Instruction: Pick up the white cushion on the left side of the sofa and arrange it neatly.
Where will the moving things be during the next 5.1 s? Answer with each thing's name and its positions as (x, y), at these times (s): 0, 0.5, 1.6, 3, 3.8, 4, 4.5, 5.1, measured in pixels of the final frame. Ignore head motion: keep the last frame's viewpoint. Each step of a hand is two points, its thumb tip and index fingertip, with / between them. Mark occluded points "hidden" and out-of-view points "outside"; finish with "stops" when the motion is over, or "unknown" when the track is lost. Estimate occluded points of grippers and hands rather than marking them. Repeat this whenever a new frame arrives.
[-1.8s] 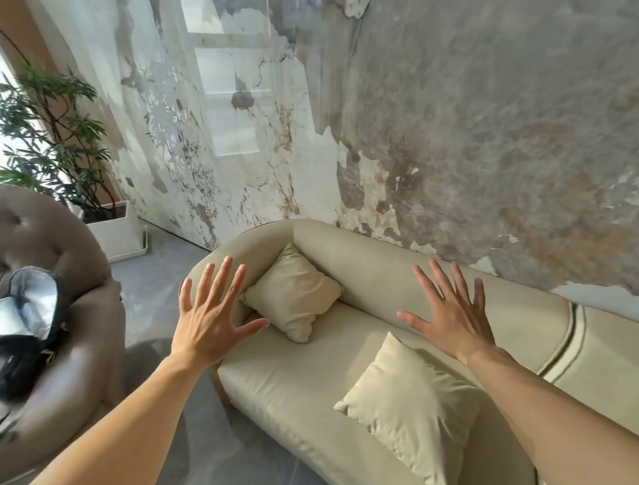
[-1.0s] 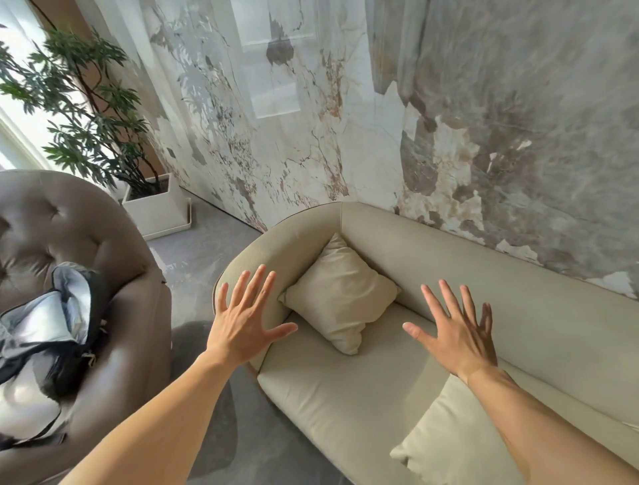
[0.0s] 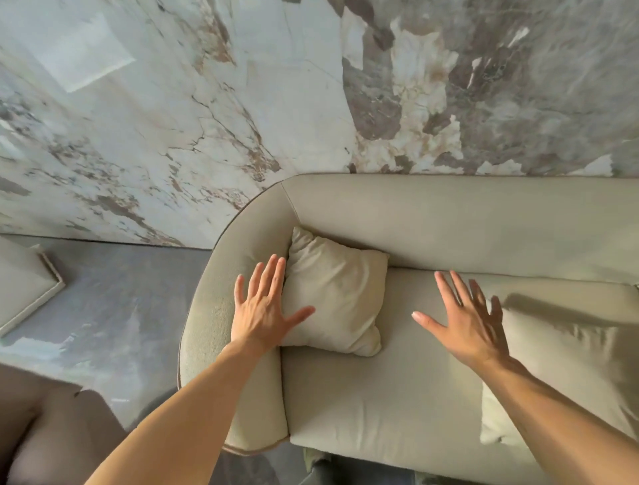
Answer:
off-white leather cushion: (332, 295) (332, 295) (347, 283) (358, 250) (355, 252) (346, 253) stops
left hand: (312, 305)/(278, 257) (308, 290)/(285, 263) (325, 280)/(302, 260) (327, 270)/(306, 250) (318, 261)/(290, 236) (312, 261)/(286, 229) (318, 272)/(293, 213) (579, 398)/(520, 280)
right hand: (415, 311)/(439, 273) (372, 298)/(394, 278) (366, 289)/(385, 275) (373, 277)/(396, 262) (381, 271)/(408, 249) (382, 271)/(407, 241) (424, 292)/(454, 247) outside

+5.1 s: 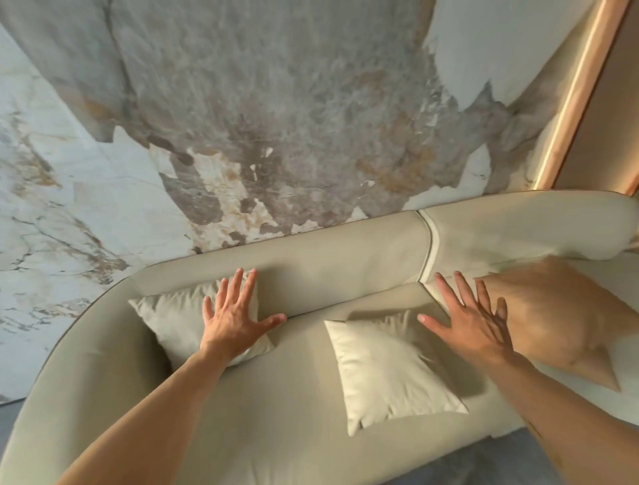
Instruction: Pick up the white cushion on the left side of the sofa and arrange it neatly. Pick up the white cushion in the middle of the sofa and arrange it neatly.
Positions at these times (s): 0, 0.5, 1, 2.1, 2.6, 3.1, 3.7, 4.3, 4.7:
off-white leather cushion: (384, 372) (384, 372) (384, 372) (384, 372) (388, 382) (386, 369) (359, 287) (355, 279) (356, 278)
left hand: (289, 315)/(257, 268) (365, 310)/(333, 267) (357, 297)/(329, 267) (378, 328)/(342, 316) (363, 347)/(334, 343) (361, 344)/(329, 336) (349, 295)/(314, 277) (341, 283)/(313, 274) (340, 285)/(309, 273)
right hand: (426, 315)/(445, 275) (500, 330)/(519, 294) (464, 303)/(480, 273) (439, 307)/(438, 295) (409, 335)/(420, 325) (406, 327)/(416, 315) (385, 271)/(395, 261) (381, 265)/(391, 252) (383, 267)/(394, 251)

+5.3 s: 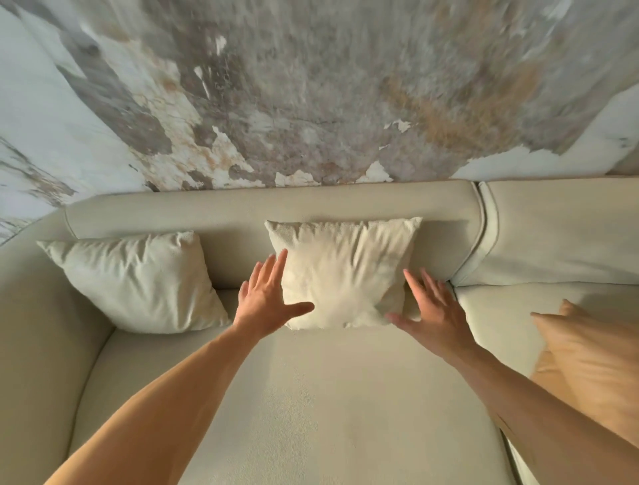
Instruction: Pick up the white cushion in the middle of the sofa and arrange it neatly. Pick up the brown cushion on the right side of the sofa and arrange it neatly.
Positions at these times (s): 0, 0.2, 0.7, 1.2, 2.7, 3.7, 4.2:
brown leather cushion: (599, 365) (599, 365) (599, 365) (599, 365) (599, 365) (637, 409) outside
left hand: (315, 304)/(282, 248) (351, 313)/(318, 244) outside/(588, 297) outside outside outside/(572, 368) outside/(599, 361)
right hand: (388, 313)/(406, 268) (453, 344)/(471, 285) outside outside outside outside outside

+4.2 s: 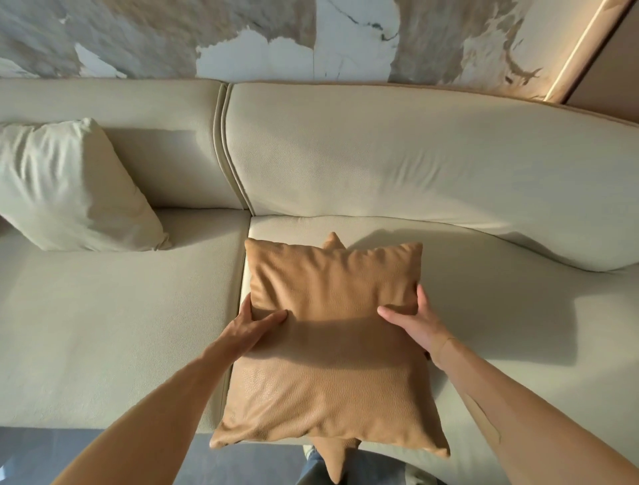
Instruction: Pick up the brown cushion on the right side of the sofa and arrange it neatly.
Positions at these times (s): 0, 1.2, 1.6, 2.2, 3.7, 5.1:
brown leather cushion: (332, 343) (567, 227) (555, 211) (545, 225) (512, 215) (512, 215)
brown leather cushion: (333, 455) (333, 455) (333, 455) (333, 455) (333, 455) (341, 200)
left hand: (286, 310)/(264, 294) (532, 234)/(487, 185) (524, 225)/(486, 183) (516, 230)/(482, 202) (291, 354)/(240, 345) (302, 213)/(264, 187)
right hand: (378, 308)/(417, 283) outside (602, 228)/outside (576, 241)/outside (368, 310)/(386, 282) (386, 214)/(418, 202)

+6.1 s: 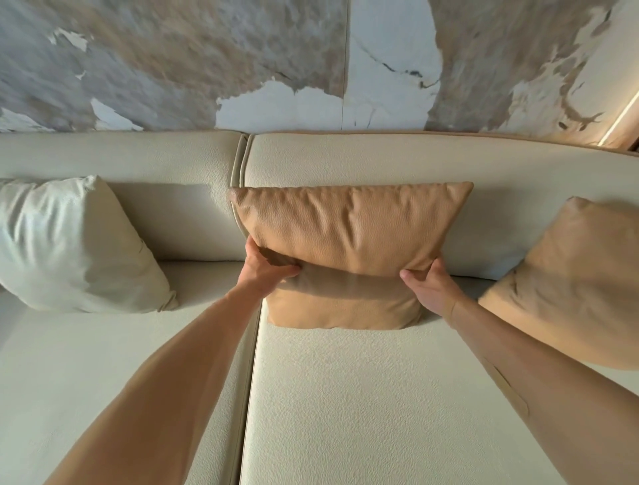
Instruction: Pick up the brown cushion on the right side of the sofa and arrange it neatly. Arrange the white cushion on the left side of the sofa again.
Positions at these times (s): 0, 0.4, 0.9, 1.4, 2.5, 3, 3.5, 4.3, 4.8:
left hand: (300, 268)/(258, 237) (283, 279)/(229, 227) unknown
right hand: (400, 268)/(431, 257) (403, 274)/(431, 230) (398, 461)/(389, 236) unknown

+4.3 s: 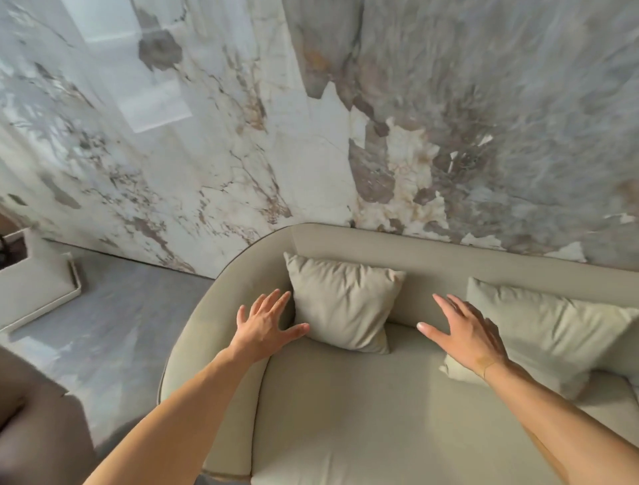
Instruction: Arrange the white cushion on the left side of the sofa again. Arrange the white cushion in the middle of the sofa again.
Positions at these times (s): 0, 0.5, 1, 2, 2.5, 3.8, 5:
left hand: (308, 325)/(288, 289) (289, 326)/(277, 299) (306, 345)/(292, 318) (311, 326)/(295, 307) (310, 319)/(288, 300) (328, 310)/(312, 253) (511, 340)/(476, 280)
right hand: (421, 322)/(436, 293) (371, 344)/(394, 323) (365, 356)/(392, 333) (343, 333)/(363, 324) (353, 328)/(383, 313) (410, 319)/(447, 276) outside

